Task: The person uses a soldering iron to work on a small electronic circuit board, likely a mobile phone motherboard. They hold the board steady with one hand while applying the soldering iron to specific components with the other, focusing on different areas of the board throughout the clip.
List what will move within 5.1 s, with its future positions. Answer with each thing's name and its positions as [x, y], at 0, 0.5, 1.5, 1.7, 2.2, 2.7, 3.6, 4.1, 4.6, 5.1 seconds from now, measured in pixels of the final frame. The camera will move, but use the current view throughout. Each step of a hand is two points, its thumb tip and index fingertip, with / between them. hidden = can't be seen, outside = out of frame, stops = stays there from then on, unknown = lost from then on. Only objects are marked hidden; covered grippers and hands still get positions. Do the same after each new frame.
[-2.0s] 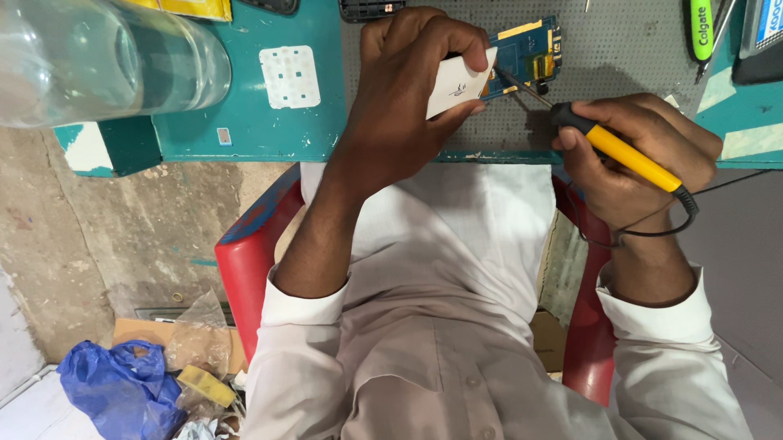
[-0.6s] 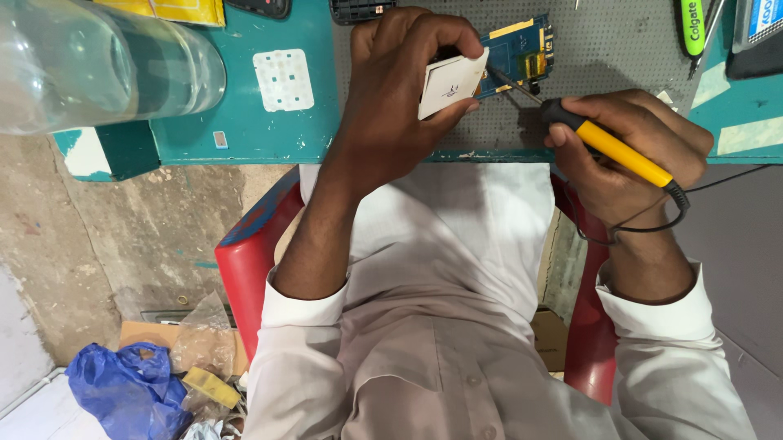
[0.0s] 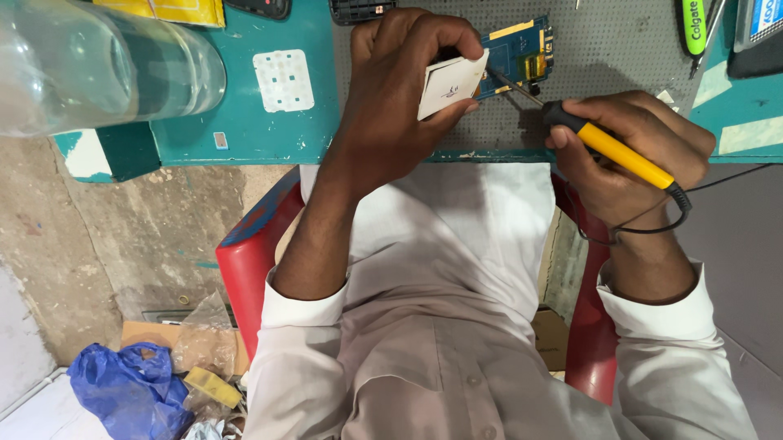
yellow and black soldering iron: [608, 147] [607, 146] [617, 149] [626, 145] [609, 148] stops
white-backed phone display panel: [451, 86] [452, 87] [433, 83] [444, 77] [457, 81] [460, 80] hidden hidden hidden hidden
left hand: [476, 105]/[462, 57] [478, 107]/[465, 59] [470, 115]/[451, 43] [481, 111]/[478, 40] [484, 103]/[480, 54] [474, 102]/[473, 55] [479, 62]/[465, 51] stops
right hand: [556, 128]/[577, 106] [553, 124]/[578, 108] [561, 121]/[587, 110] [571, 124]/[593, 107] [555, 121]/[580, 102] [555, 123]/[580, 108] [551, 120]/[576, 102] stops

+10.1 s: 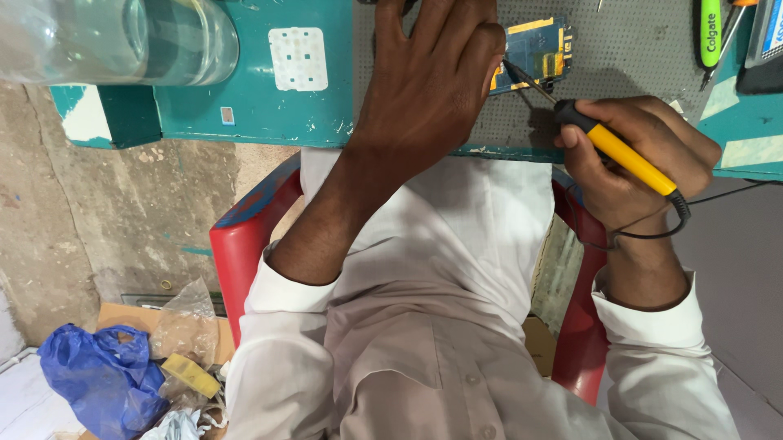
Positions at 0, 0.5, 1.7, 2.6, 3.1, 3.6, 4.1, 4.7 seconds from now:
yellow and black soldering iron: [617, 149] [616, 150] [616, 153] [625, 152] [630, 162] [621, 163] [617, 158] [617, 155]
right hand: [567, 122]/[590, 108] [569, 127]/[588, 110] [568, 128]/[588, 110] [576, 130]/[597, 113] [580, 140]/[604, 119] [572, 139]/[596, 122] [572, 139]/[591, 117] [569, 137]/[589, 117]

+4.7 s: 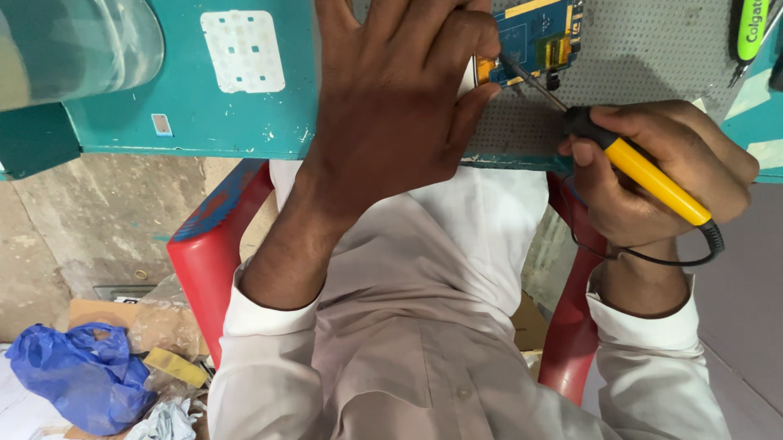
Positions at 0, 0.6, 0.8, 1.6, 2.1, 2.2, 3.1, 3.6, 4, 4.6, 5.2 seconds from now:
left hand: [475, 91]/[471, 56] [479, 89]/[475, 56] [483, 80]/[476, 56] [477, 40]/[473, 28] [469, 44]/[471, 30] [469, 45]/[468, 31] [465, 41]/[466, 30] stops
right hand: [581, 140]/[607, 114] [580, 130]/[605, 111] [583, 128]/[605, 108] [574, 118]/[601, 103] [573, 117]/[601, 103] [573, 117]/[600, 104] [569, 113]/[599, 98] [574, 113]/[602, 100] [572, 114]/[599, 100] [574, 118]/[601, 101] [576, 124]/[602, 103]

